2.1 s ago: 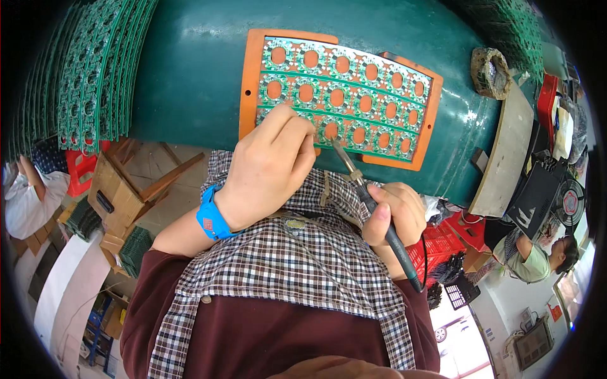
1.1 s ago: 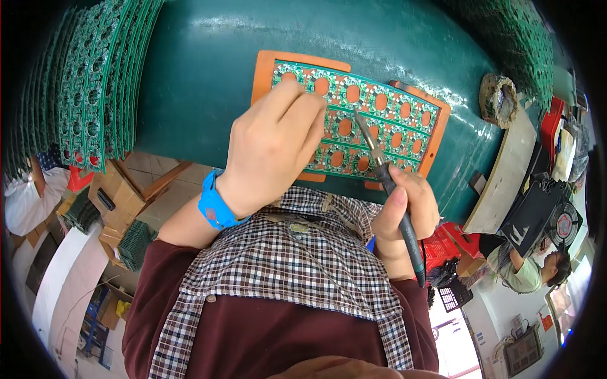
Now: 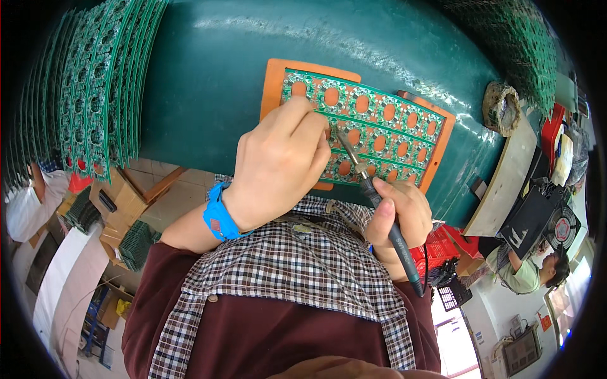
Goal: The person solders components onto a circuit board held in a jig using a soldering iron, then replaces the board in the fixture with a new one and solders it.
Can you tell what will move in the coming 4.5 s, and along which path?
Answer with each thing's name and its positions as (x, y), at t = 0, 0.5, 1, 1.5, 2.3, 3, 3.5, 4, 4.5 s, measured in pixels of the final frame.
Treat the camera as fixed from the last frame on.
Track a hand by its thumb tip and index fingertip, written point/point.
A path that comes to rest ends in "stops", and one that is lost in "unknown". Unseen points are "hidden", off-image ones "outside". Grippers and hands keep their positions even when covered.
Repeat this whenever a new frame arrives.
soldering iron: (377, 201) (379, 208) (380, 218) (371, 216) (384, 207) (384, 183) (392, 184) (384, 198) (373, 214)
thin solder wire: (332, 127) (330, 141) (329, 147) (338, 150) (334, 136) (324, 103) (334, 99) (328, 112) (327, 137)
left hand: (316, 130)/(324, 123) (311, 150)/(316, 143) (310, 155)/(316, 149) (320, 157)/(329, 150) (319, 148)/(324, 141) (311, 115)/(317, 104) (320, 118)/(324, 111) (312, 120)/(323, 115) (305, 145)/(313, 140)
right hand: (380, 194)/(380, 179) (380, 202)/(383, 187) (383, 212)/(386, 198) (374, 209)/(374, 197) (384, 205)/(386, 192) (386, 177)/(388, 161) (388, 178)/(392, 162) (381, 189)/(384, 175) (376, 210)/(375, 195)

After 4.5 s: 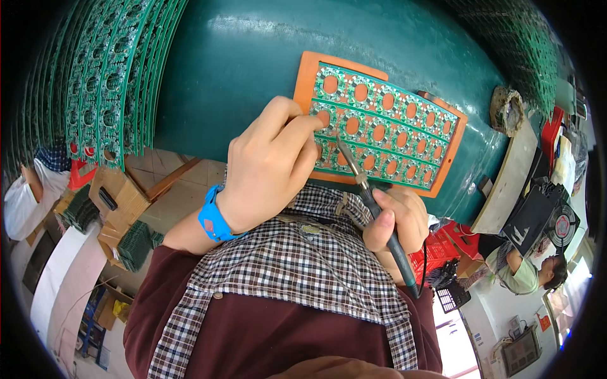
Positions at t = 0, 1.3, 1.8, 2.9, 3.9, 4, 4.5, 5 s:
soldering iron: (375, 207) (370, 199) (363, 191) (536, 189) hidden hidden (525, 168) (401, 166)
green circuit board panel: (381, 133) (381, 133) (381, 133) (364, 119) (170, 20) (89, 41) (65, 98) (65, 98)
green circuit board panel: hidden hidden hidden hidden hidden hidden (378, 80) (346, 102)
thin solder wire: (327, 127) (300, 119) (319, 119) hidden hidden hidden hidden hidden
left hand: (305, 136)/(313, 130) (289, 128)/(290, 120) (305, 122)/(308, 115) (288, 108)/(275, 109) (133, 102)/(121, 120) (93, 123)/(90, 139) (84, 126)/(87, 139) (135, 136)/(130, 131)
right hand: (377, 202)/(377, 187) (370, 199)/(372, 185) (361, 183)/(365, 170) (538, 178)/(550, 172) unknown

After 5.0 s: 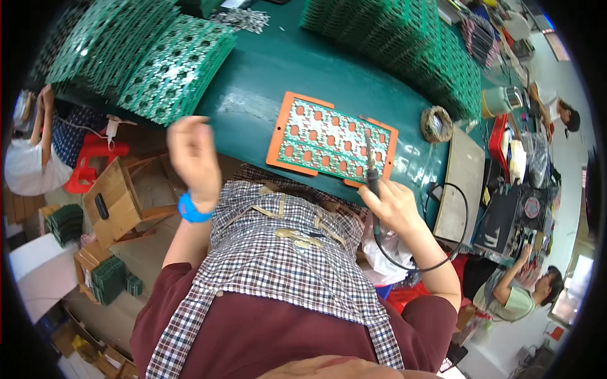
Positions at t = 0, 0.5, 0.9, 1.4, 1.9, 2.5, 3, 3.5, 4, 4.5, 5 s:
soldering iron: (373, 182) (422, 169) (400, 153) (424, 182) (445, 212) (408, 177) (443, 307) (448, 262) (409, 188) (405, 183) (412, 199)
gray rectangular metal plate: (462, 188) (462, 188) (462, 188) (462, 190) (361, 159) (329, 154) (449, 233) (459, 189) stops
thin solder wire: hidden hidden hidden hidden hidden hidden hidden hidden (372, 136) (374, 139) (370, 153)
left hand: (197, 126)/(195, 122) (295, 159)/(312, 142) (296, 164)/(308, 149) (248, 128)/(258, 109) (268, 120)/(283, 114) (258, 132)/(252, 117) (262, 110)/(271, 118) outside (362, 142)/(367, 135) (361, 145)/(370, 137) (355, 157)/(368, 148)
right hand: (380, 199)/(372, 191) (407, 188)/(413, 178) (397, 173)/(399, 160) (457, 237)/(458, 247) (435, 209)/(443, 211) (395, 175)/(402, 169) (444, 288)/(450, 294) (455, 247)/(460, 251) (406, 185)/(410, 180) (399, 179)/(405, 172) (411, 195)/(413, 189)

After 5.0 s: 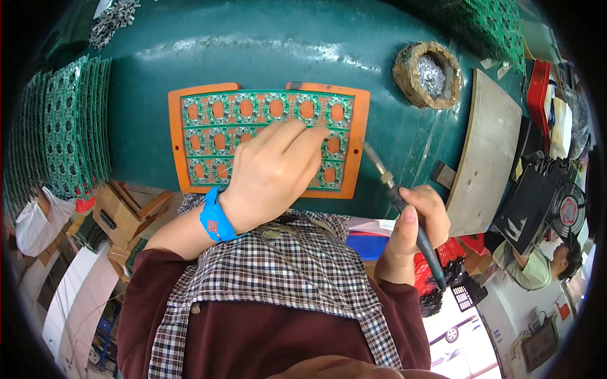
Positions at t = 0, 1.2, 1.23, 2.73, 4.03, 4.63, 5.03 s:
soldering iron: (402, 207) (381, 229) (380, 228) (374, 213) (366, 179) (372, 204) (361, 209)
thin solder wire: (334, 135) (337, 168) (337, 168) (326, 146) (314, 106) (312, 130) (315, 139)
left hand: (311, 144)/(328, 129) (313, 182)/(330, 166) (312, 183)/(329, 166) (312, 154)/(318, 145) (303, 115)/(304, 111) (300, 141)/(302, 135) (299, 147)/(304, 139)
right hand: (400, 200)/(406, 188) (379, 222)/(381, 210) (378, 221)/(380, 210) (369, 200)/(371, 188) (360, 165)/(365, 152) (374, 196)/(373, 181) (361, 201)/(361, 189)

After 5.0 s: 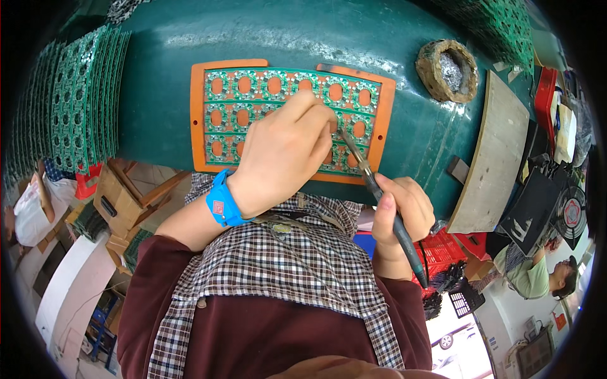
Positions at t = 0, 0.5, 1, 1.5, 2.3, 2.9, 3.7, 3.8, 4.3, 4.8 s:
soldering iron: (381, 197) (371, 217) (362, 221) (373, 200) (378, 171) (369, 165) (366, 211) (367, 215) (357, 217) (349, 214)
thin solder wire: (338, 124) (333, 150) (318, 157) (317, 127) (328, 99) (318, 89) (308, 139) (311, 144) (313, 148) (305, 155)
left hand: (321, 131)/(327, 123) (315, 157)/(322, 150) (301, 163)/(308, 154) (303, 136)/(308, 128) (315, 105)/(320, 94) (302, 100)/(310, 92) (292, 149)/(298, 141) (293, 152)/(298, 144) (297, 160)/(302, 151) (289, 158)/(295, 150)
right hand: (382, 188)/(382, 177) (374, 213)/(371, 202) (362, 215)/(361, 203) (369, 192)/(373, 179) (369, 159)/(374, 144) (364, 158)/(367, 145) (367, 205)/(367, 194) (368, 205)/(366, 196) (357, 210)/(356, 200) (349, 207)/(349, 196)

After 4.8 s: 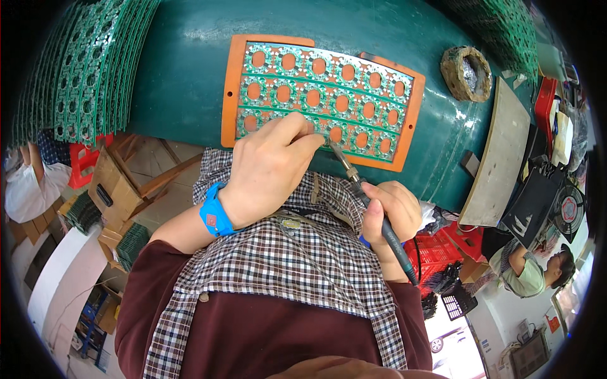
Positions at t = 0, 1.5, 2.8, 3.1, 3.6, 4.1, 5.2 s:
soldering iron: (369, 202) (389, 157) (377, 196) (363, 203) (358, 201) (374, 180) (377, 151)
thin solder wire: (326, 140) (338, 83) (323, 122) (323, 130) (317, 138) (317, 100) (327, 81)
left hand: (310, 144)/(318, 135) (321, 94)/(325, 85) (309, 134)/(314, 122) (314, 139)/(310, 135) (304, 144)/(310, 137) (306, 110)/(307, 102) (316, 90)/(315, 84)
right hand: (369, 195)/(369, 184) (381, 145)/(384, 132) (379, 189)/(377, 177) (364, 197)/(362, 186) (359, 195)/(357, 183) (370, 169)/(372, 157) (372, 139)/(375, 127)

